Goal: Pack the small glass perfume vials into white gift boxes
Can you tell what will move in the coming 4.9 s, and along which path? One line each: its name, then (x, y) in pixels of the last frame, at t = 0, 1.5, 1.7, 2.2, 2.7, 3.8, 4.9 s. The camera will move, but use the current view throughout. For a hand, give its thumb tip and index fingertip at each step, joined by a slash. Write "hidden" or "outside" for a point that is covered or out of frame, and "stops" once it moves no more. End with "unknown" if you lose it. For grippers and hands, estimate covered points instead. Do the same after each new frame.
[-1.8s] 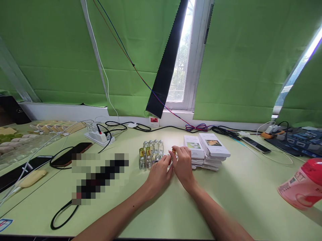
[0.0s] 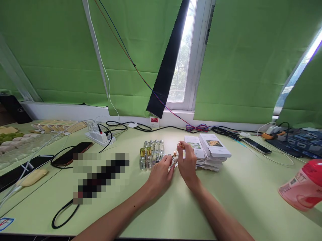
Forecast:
left hand: (172, 165)/(172, 168) (172, 165)/(173, 166) (172, 164)/(174, 165) (171, 166)/(173, 166) (172, 167)/(173, 166) (167, 168)/(165, 160) (160, 167)/(163, 160)
right hand: (180, 146)/(178, 144) (173, 152)/(173, 154) (173, 152)/(173, 154) (174, 153)/(173, 154) (173, 153)/(174, 155) (174, 154)/(172, 155) (171, 155)/(171, 157)

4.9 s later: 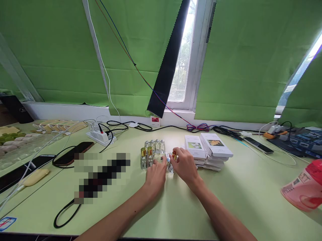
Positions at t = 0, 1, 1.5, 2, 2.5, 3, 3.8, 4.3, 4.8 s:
gold-capped glass perfume vial: (174, 161) (172, 161) (172, 162) (172, 161) (170, 163) (168, 162) (163, 163) stops
left hand: (161, 167)/(164, 160) (158, 168)/(163, 166) (158, 169)/(162, 167) unknown
right hand: (172, 155)/(172, 156) (171, 156)/(171, 156) (172, 156)/(170, 157) (172, 156)/(170, 157) (171, 156)/(170, 157) (166, 158)/(168, 158) (159, 165)/(162, 154) (162, 164)/(163, 153) (159, 163)/(163, 155)

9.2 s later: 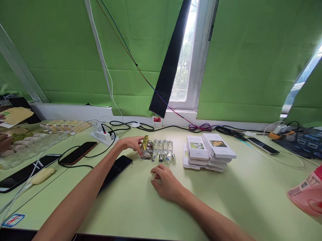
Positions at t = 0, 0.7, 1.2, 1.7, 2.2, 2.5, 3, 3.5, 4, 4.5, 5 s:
small silver vial cap: (174, 157) (174, 157) (174, 157) (174, 157) (174, 157) (174, 157) (170, 158) (170, 158) (170, 156) (168, 156) (161, 139)
left hand: (143, 156)/(146, 146) (157, 138)/(156, 136) (165, 161)/(169, 157) (162, 153)/(164, 150) (162, 155)/(164, 153) (161, 153)/(162, 143) (161, 153)/(161, 140) (159, 152)/(162, 143) (154, 145)/(156, 144) (154, 152)/(156, 153) (153, 149)/(154, 154)
right hand: (154, 182)/(149, 176) (166, 164)/(162, 162) (169, 168)/(164, 168) (179, 162)/(174, 156) (182, 165)/(176, 168) (183, 167)/(174, 165) (175, 163)/(168, 161) (174, 161)/(168, 159) (173, 158)/(168, 157) (170, 158)/(165, 158) (162, 140)/(158, 138)

